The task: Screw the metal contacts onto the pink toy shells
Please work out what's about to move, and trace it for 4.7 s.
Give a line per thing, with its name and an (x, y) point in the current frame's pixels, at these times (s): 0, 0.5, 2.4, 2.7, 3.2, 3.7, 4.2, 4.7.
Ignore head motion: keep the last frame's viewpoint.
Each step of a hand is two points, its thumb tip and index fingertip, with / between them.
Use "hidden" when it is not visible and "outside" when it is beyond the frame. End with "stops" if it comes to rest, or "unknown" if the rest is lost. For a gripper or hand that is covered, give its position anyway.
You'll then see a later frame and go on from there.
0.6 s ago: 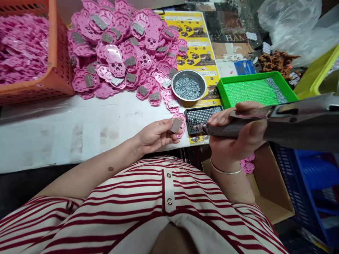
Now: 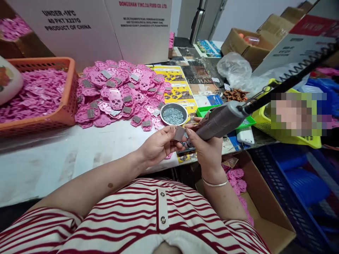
grey electric screwdriver: (218, 121) (218, 122) (215, 131) (208, 132) (207, 123) (213, 125) (213, 129) (205, 128)
grey metal contact plate: (179, 133) (178, 134) (165, 150) stops
left hand: (180, 127)/(181, 130) (179, 128)/(182, 130) (165, 150)/(168, 147) (166, 150)/(169, 146) (168, 151)/(168, 149) (168, 151)/(169, 150) (166, 149)/(169, 147) (166, 149)/(168, 147)
right hand: (187, 129)/(191, 123) (186, 129)/(191, 121) (193, 131)/(193, 122) (190, 137)/(187, 127) (185, 127)/(184, 121) (188, 126)/(186, 121) (185, 133)/(183, 124) (179, 132)/(178, 126)

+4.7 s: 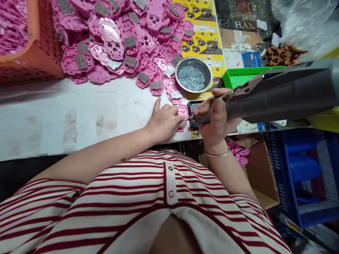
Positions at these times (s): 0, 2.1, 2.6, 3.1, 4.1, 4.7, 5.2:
grey electric screwdriver: (270, 97) hidden hidden (279, 91) (298, 81) (327, 86) (289, 108)
left hand: (181, 122)/(183, 119) (181, 123)/(182, 120) (180, 122)/(181, 121) (180, 122)/(181, 121) (181, 125)/(181, 120) (180, 133)/(180, 119) (181, 130)/(180, 120)

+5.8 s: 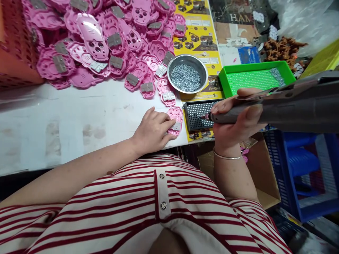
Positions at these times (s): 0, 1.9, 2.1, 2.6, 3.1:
grey electric screwdriver: (281, 106) (249, 112) (270, 109) (267, 108) (265, 107)
right hand: (251, 107)/(239, 92) (224, 112)/(206, 96) (267, 100)/(241, 90) unknown

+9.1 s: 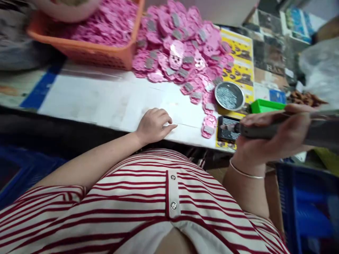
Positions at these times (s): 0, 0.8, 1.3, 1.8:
grey electric screwdriver: (302, 128) (275, 122) (271, 119) (272, 119)
left hand: (175, 123)/(169, 122) (205, 139)/(206, 128) stops
right hand: (300, 104)/(293, 105) (256, 114)/(250, 110) (247, 113)/(246, 106) (246, 113)/(243, 107)

